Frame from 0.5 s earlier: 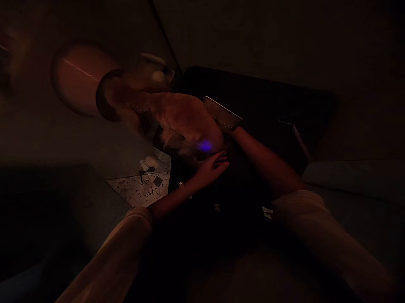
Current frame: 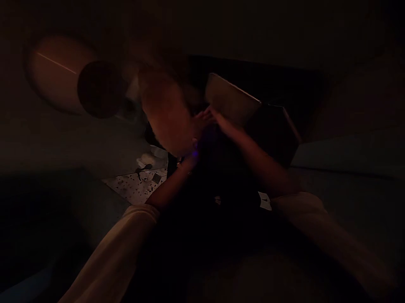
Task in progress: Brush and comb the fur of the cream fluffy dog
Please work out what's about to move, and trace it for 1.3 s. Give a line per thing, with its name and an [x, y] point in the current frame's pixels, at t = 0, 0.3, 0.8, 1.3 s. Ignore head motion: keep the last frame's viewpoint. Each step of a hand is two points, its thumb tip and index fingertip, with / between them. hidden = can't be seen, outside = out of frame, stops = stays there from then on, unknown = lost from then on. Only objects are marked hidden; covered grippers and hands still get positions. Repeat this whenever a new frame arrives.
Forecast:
rectangular slicker brush: hidden [174, 112] [198, 158] [219, 168]
cream fluffy dog: [174, 101] [178, 96] [185, 89] [202, 91]

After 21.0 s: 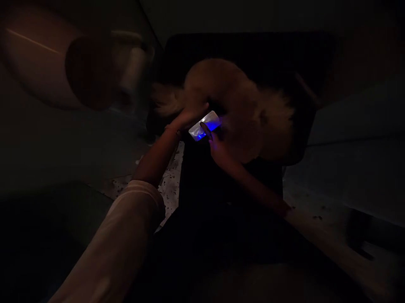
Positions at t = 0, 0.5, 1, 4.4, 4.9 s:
rectangular slicker brush: [204, 125] [199, 147] [198, 110] [239, 148] [237, 96]
cream fluffy dog: hidden hidden [229, 97] [234, 86] [210, 75]
right hand: [210, 143]/[209, 135] [212, 163]/[208, 158] [202, 130]/[199, 128] [222, 157]/[220, 141] [223, 96]/[226, 80]

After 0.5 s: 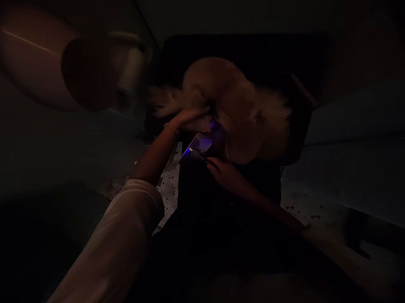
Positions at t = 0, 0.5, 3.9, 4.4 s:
rectangular slicker brush: [197, 147] [196, 111] [237, 148] [234, 97]
cream fluffy dog: hidden [226, 97] [231, 87] [207, 75]
right hand: [209, 163]/[206, 158] [199, 130]/[197, 128] [219, 157]/[217, 141] [220, 97]/[223, 81]

